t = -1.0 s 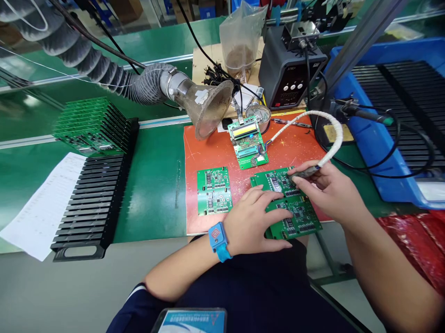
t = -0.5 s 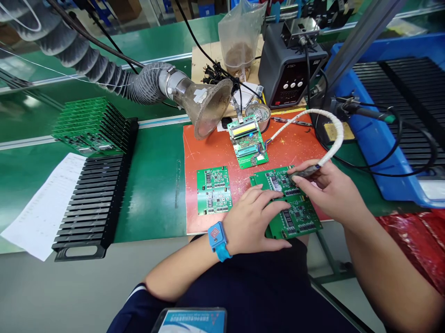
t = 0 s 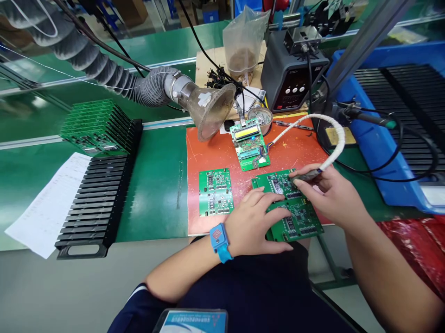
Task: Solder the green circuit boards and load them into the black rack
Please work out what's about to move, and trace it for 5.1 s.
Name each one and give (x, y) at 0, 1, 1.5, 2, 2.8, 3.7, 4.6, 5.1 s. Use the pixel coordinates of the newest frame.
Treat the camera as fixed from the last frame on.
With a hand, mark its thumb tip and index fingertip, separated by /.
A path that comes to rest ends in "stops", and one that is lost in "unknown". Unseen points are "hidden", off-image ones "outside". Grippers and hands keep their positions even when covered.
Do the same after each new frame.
test probe with white-wrapped cable: (310, 175) (329, 209) (322, 210) (323, 211) (323, 210) (325, 209) (321, 170) (314, 179)
green circuit board: (287, 206) (287, 206) (287, 206) (287, 206) (287, 206) (287, 206) (230, 193) (218, 194)
left hand: (294, 252)/(289, 215) (291, 250)/(289, 214) (292, 250)/(289, 214) (295, 254)/(289, 214) (301, 245)/(290, 212) (270, 191)/(258, 165) (207, 171)/(209, 171) (217, 181)/(210, 170)
right hand: (294, 181)/(296, 175) (315, 216)/(311, 203) (312, 217)/(308, 208) (309, 217)/(307, 209) (310, 217)/(307, 207) (309, 217)/(306, 207) (307, 177)/(312, 166) (300, 184)/(300, 174)

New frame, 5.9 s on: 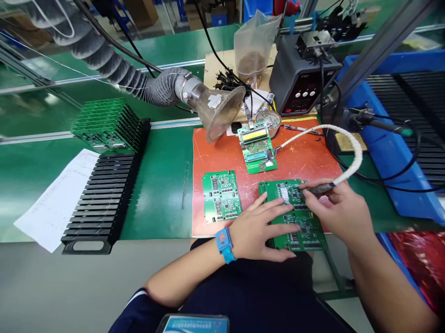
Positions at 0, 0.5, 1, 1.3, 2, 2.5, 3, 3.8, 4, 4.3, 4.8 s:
left hand: (294, 258)/(297, 229) (294, 260)/(296, 225) (296, 260)/(292, 226) (296, 262)/(292, 225) (288, 265)/(291, 249) (289, 266)/(291, 250) (287, 265)/(292, 249) stops

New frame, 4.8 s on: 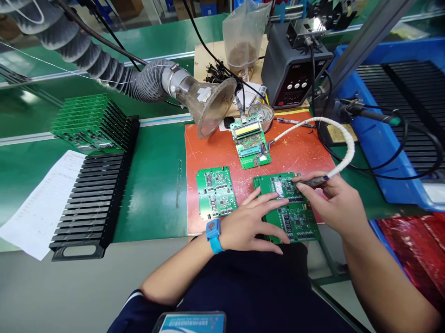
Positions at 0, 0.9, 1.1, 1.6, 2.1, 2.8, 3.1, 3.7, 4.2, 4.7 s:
test probe with white-wrapped cable: (316, 181) (312, 181) (311, 181) (306, 178) (313, 179) (307, 178) stops

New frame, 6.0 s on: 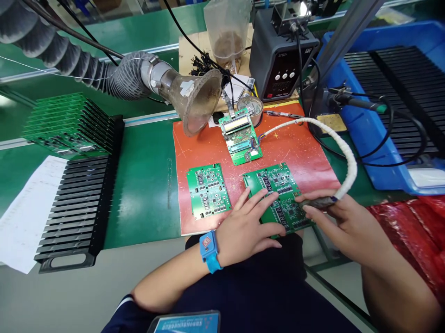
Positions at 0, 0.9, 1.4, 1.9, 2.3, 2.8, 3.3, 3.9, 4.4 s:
test probe with white-wrapped cable: (321, 202) (315, 205) (316, 203) (316, 205) (316, 205) (316, 205) (325, 195) (298, 168) (294, 170)
green circuit board: (280, 198) (280, 198) (280, 198) (280, 198) (280, 198) (278, 200) (277, 198) (207, 192) (207, 190)
left hand: (282, 245)/(282, 233) (284, 247)/(284, 231) (282, 247)/(283, 231) (282, 250)/(283, 232) (290, 250)/(279, 223) (264, 197)/(250, 167) (262, 190)/(251, 172) (189, 174)/(180, 167) (280, 248)/(279, 220)
right hand: (305, 208)/(302, 199) (300, 210)/(297, 203) (302, 211)/(298, 201) (302, 211)/(297, 203) (303, 212)/(298, 203) (302, 212)/(298, 202) (310, 202)/(305, 191) (285, 175)/(285, 165) (283, 177)/(281, 168)

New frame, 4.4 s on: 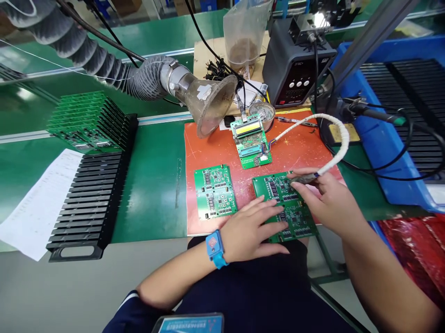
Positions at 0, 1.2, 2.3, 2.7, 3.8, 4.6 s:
test probe with white-wrapped cable: (306, 178) (304, 179) (303, 179) (303, 179) (318, 215) (318, 215)
left hand: (290, 256)/(289, 227) (290, 262)/(284, 229) (287, 253)/(285, 241) (288, 259)/(286, 236) stops
right hand: (295, 183)/(292, 175) (291, 184)/(289, 179) (292, 184)/(289, 179) (291, 184)/(289, 180) (308, 220)/(303, 210) (307, 220)/(302, 211)

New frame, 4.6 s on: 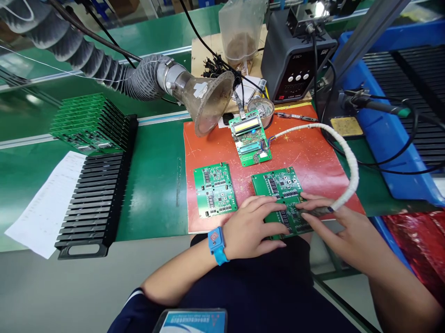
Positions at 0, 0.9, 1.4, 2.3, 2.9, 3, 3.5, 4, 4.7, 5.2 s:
test probe with white-wrapped cable: (318, 211) (317, 211) (316, 212) (324, 170) (300, 174) stops
green circuit board: (283, 203) (283, 203) (282, 203) (251, 198) (214, 188) stops
left hand: (288, 247)/(288, 232) (288, 248)/(286, 222) (269, 203)/(276, 197) (229, 185)/(219, 172) (196, 179)/(189, 168) (196, 179)/(191, 168) (282, 246)/(279, 220) (280, 244)/(277, 219) (277, 239)/(284, 233) (274, 233)/(282, 236)
right hand: (307, 216)/(302, 207) (306, 216)/(302, 207) (306, 217)/(302, 209) (312, 177)/(314, 164) (290, 179)/(288, 171) (290, 180)/(287, 172) (289, 180)/(287, 175) stops

